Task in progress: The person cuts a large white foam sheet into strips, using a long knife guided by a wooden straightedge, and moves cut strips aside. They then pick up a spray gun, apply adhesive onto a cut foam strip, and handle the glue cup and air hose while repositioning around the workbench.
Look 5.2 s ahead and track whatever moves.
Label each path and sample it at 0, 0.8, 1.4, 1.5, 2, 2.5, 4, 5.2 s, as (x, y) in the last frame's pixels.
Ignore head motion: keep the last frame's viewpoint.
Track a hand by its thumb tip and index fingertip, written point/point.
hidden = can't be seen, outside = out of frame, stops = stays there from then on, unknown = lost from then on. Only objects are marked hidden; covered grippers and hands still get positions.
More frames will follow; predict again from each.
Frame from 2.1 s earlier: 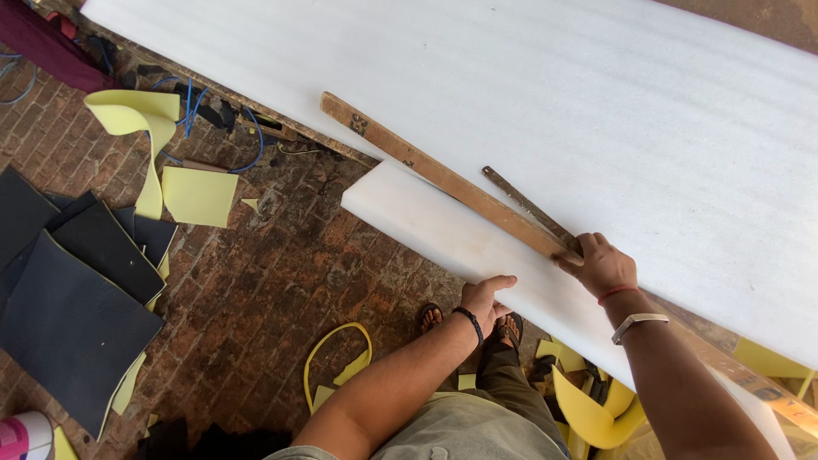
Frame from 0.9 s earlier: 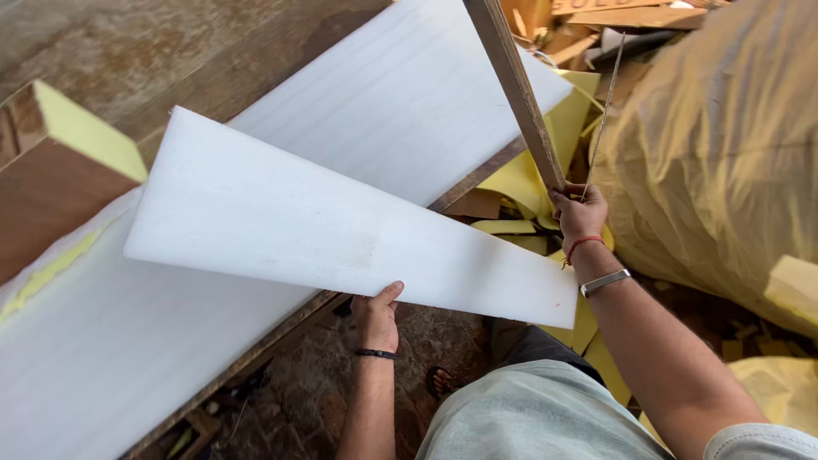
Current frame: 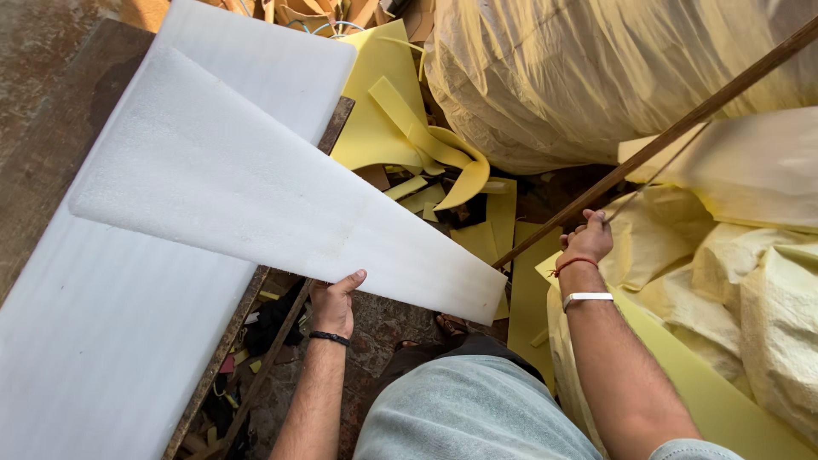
white foam strip: (300, 215) (170, 335) (129, 290) (141, 292) (104, 283) (63, 244) stops
large white foam sheet: (134, 294) (134, 294) (134, 294) (134, 294) (134, 294) (153, 319) (96, 404) (96, 404)
wooden straightedge: (645, 153) hidden hidden hidden hidden hidden hidden (352, 338)
long metal blade: (654, 176) (184, 250) (214, 261) (197, 260) (83, 322) (69, 319) (137, 340) (261, 321)
left hand: (363, 273)/(344, 252) (104, 434)/(114, 416) (158, 416)/(170, 409) (164, 427)/(176, 420) (65, 425)/(73, 412) outside outside outside
right hand: (603, 211)/(589, 213) (219, 308)/(227, 323) (227, 299)/(232, 308) (216, 305)/(222, 314) (89, 346)/(97, 355) (108, 343)/(116, 351) (181, 368)/(188, 363) (261, 365)/(273, 360)

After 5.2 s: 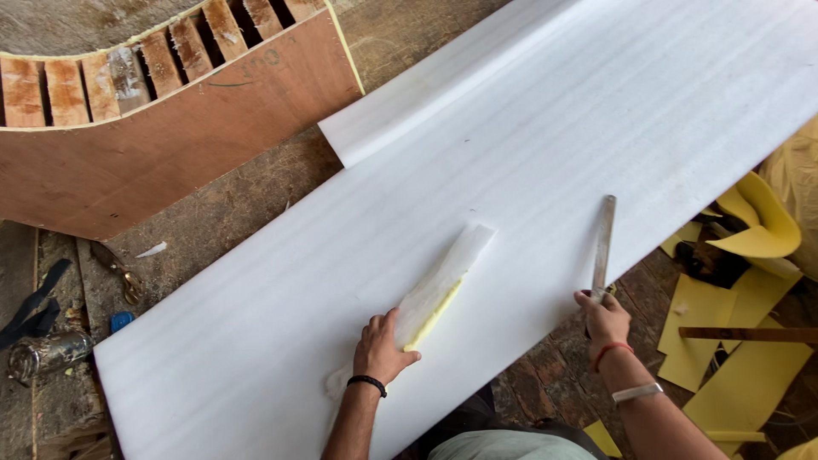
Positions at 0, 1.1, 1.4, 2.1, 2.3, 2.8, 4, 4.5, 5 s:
large white foam sheet: (467, 217) (467, 217) (467, 217) (451, 235) (427, 246) (381, 438) hidden hidden outside
long metal blade: (602, 249) outside outside (507, 272) (547, 253) (475, 175) outside outside outside
right hand: (572, 289)/(575, 291) outside outside (559, 321)/(554, 282) (585, 276)/(599, 237) (527, 257)/(525, 223) outside outside outside

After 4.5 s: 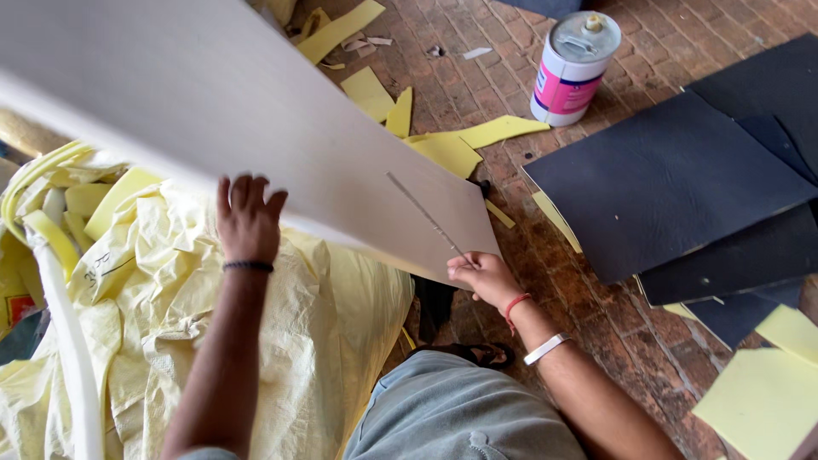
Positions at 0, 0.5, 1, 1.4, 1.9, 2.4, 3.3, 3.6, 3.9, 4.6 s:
large white foam sheet: (243, 128) (297, 196) (367, 166) (561, 269) hidden hidden hidden hidden hidden hidden
long metal blade: (431, 220) (633, 266) (659, 279) outside outside outside outside outside stops
left hand: (268, 192)/(279, 192) (369, 302)/(364, 294) (380, 159)/(370, 156) outside outside outside outside outside outside outside
right hand: (455, 270)/(452, 268) (585, 315)/(581, 317) (640, 353)/(647, 344) outside outside outside outside outside outside outside

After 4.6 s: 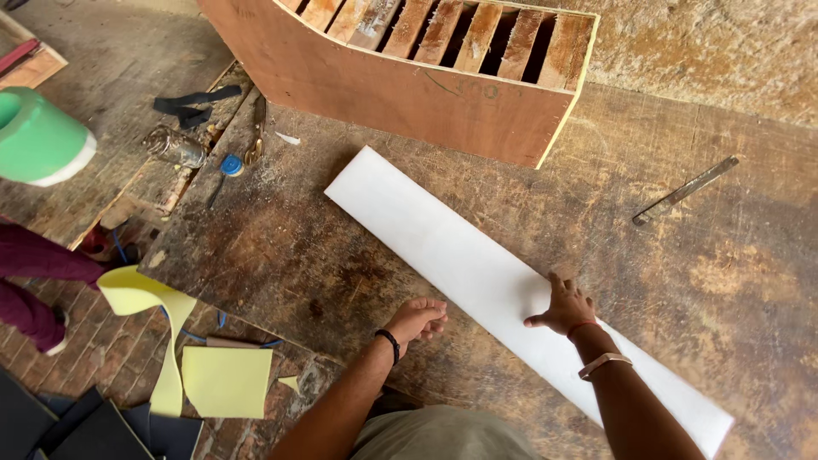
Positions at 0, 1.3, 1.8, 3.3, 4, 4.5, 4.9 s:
white foam strip: (511, 294) (535, 319) (513, 336) (513, 336) (513, 336) (513, 336) (561, 361)
glue spray gun with blue hose: (175, 147) (175, 147) (175, 147) (171, 141) (105, 110) (137, 144) (461, 280)
left hand: (442, 309)/(443, 312) (441, 337)/(443, 334) (403, 340)/(403, 342) (215, 156)/(159, 134) (157, 131)/(92, 96) (158, 139)/(129, 104) (353, 307)/(359, 254)
right hand: (524, 329)/(547, 275) (526, 376)/(541, 314) (574, 299)/(568, 280) (294, 248)/(301, 241) (278, 254)/(288, 248) (191, 246)/(234, 204) (413, 326)/(449, 311)

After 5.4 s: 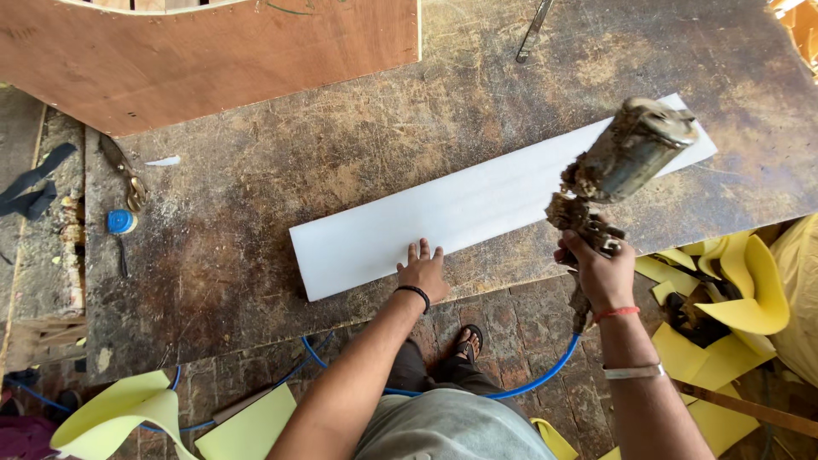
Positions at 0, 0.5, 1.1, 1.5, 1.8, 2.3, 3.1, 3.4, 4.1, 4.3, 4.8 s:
glue spray gun with blue hose: (607, 172) (657, 162) outside outside outside (785, 224) (633, 227) (681, 199) outside outside outside
left hand: (440, 287)/(437, 246) (437, 287)/(432, 252) (433, 290)/(427, 255) (428, 288)/(422, 256) (427, 288)/(422, 255) (429, 286)/(426, 249) (432, 287)/(437, 247) (429, 287)/(434, 247) (412, 283)/(422, 250) stops
right hand: (570, 235)/(573, 224) (606, 223)/(607, 220) (727, 191)/(728, 190) (785, 198)/(786, 197) (803, 229)/(807, 226) (692, 276)/(691, 275) (594, 292)/(597, 278) (623, 263)/(627, 252) (729, 211)/(734, 203) (741, 216)/(742, 210) (723, 205)/(723, 199)

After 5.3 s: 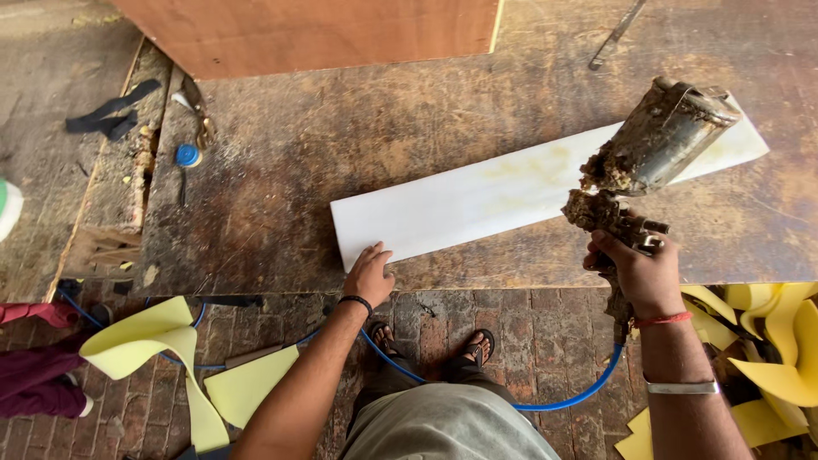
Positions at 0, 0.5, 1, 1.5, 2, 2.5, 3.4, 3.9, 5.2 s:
glue spray gun with blue hose: (635, 160) (555, 154) (436, 163) (501, 226) (600, 238) (521, 214) (601, 225) (674, 238) (780, 197)
left hand: (390, 276)/(389, 252) (365, 277)/(363, 256) (336, 289)/(336, 274) (337, 285)/(339, 271) (348, 274)/(348, 258) (333, 267)/(335, 256) (346, 262)/(349, 254) (346, 265)/(347, 258) (349, 250)/(335, 239)
right hand: (601, 234)/(603, 227) (528, 226)/(529, 220) (428, 240)/(431, 227) (477, 298)/(479, 292) (543, 301)/(551, 289) (485, 290)/(493, 275) (564, 296)/(573, 284) (627, 303)/(631, 300) (682, 254)/(690, 253)

